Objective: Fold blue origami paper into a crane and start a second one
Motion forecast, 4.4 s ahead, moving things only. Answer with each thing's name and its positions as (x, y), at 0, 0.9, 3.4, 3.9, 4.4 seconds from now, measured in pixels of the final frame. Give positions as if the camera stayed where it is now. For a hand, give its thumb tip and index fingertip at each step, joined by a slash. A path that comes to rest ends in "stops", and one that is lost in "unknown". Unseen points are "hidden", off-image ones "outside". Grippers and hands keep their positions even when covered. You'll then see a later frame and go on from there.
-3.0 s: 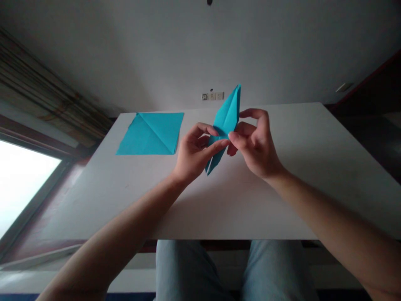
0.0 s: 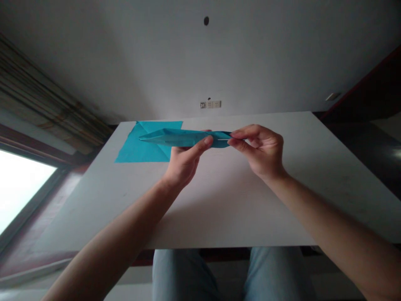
blue folded origami crane: (191, 138) (195, 141) (230, 158) (233, 159) (236, 149)
left hand: (216, 133)/(205, 134) (221, 139)/(208, 138) (242, 166)/(230, 164) (241, 172)/(221, 180) (233, 162)/(224, 166)
right hand: (223, 142)/(230, 139) (218, 145)/(220, 141) (217, 148)/(221, 150) (236, 119)/(231, 133) (258, 104)/(250, 115)

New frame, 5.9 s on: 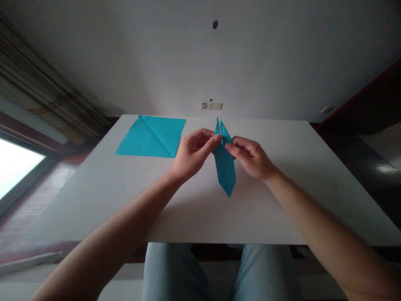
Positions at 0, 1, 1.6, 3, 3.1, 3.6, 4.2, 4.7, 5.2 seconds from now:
blue folded origami crane: (224, 159) (228, 153) (223, 154) (229, 145) (229, 143) (228, 158) (233, 174) (233, 171) (233, 170)
left hand: (230, 137)/(219, 144) (236, 149)/(222, 147) (227, 136)/(221, 139) (234, 150)/(221, 147) (234, 152)/(221, 146) (233, 164)/(224, 162) (225, 171)/(228, 177) (225, 168)/(224, 168) (225, 167)/(224, 165)
right hand: (221, 146)/(237, 158) (227, 140)/(238, 153) (227, 158)/(222, 150) (228, 149)/(229, 147) (229, 147)/(231, 147) (227, 161)/(229, 158) (237, 176)/(231, 178) (234, 170)/(235, 167) (229, 167)/(236, 163)

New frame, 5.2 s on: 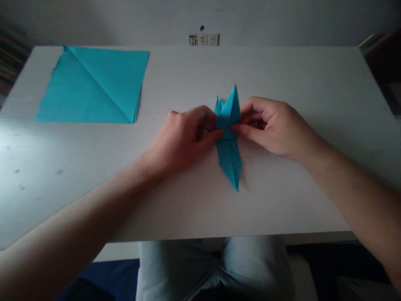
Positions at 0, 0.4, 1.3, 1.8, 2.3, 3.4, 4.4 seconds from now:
left hand: (217, 134)/(216, 130) (219, 136)/(217, 134) (216, 131)/(217, 118) (220, 129)/(218, 122) (219, 127)/(219, 122) (218, 126)/(222, 114) (217, 127)/(210, 106)
right hand: (222, 134)/(233, 126) (225, 127)/(229, 115) (232, 126)/(219, 123) (230, 127)/(213, 118) (229, 128)/(213, 114) (231, 124)/(218, 113) (237, 125)/(231, 97)

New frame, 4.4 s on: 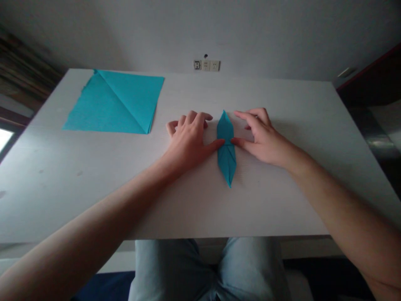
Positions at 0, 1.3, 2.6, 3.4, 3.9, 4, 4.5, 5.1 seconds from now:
blue folded origami crane: (226, 146) (229, 128) (234, 121) (233, 149) (229, 147) (228, 149) (231, 139) (233, 134)
left hand: (218, 139)/(212, 121) (243, 111)/(214, 136) (249, 128)/(225, 132) (233, 122)/(229, 132) (248, 142)/(225, 121) (247, 134)/(226, 128) (250, 136)/(229, 138) (248, 154)/(224, 153)
right hand: (235, 138)/(230, 115) (223, 141)/(235, 146) (228, 135)/(242, 132) (241, 130)/(240, 137) (229, 137)/(240, 136) (227, 139)/(240, 138) (225, 138)/(246, 141) (242, 123)/(256, 135)

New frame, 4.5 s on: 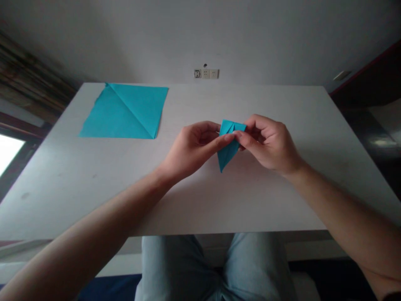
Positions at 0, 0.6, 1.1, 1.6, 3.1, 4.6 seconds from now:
blue folded origami crane: (230, 142) (231, 137) (237, 143) (222, 146) (237, 124) (232, 139)
left hand: (245, 139)/(228, 141) (245, 155)/(224, 155) (231, 150)/(221, 149) (228, 122)/(213, 126) (237, 150)/(221, 133) (229, 149)/(222, 147)
right hand: (224, 141)/(243, 144) (237, 128)/(252, 137) (234, 134)/(246, 141) (226, 165)/(240, 160) (229, 143)/(241, 123) (231, 147)/(234, 145)

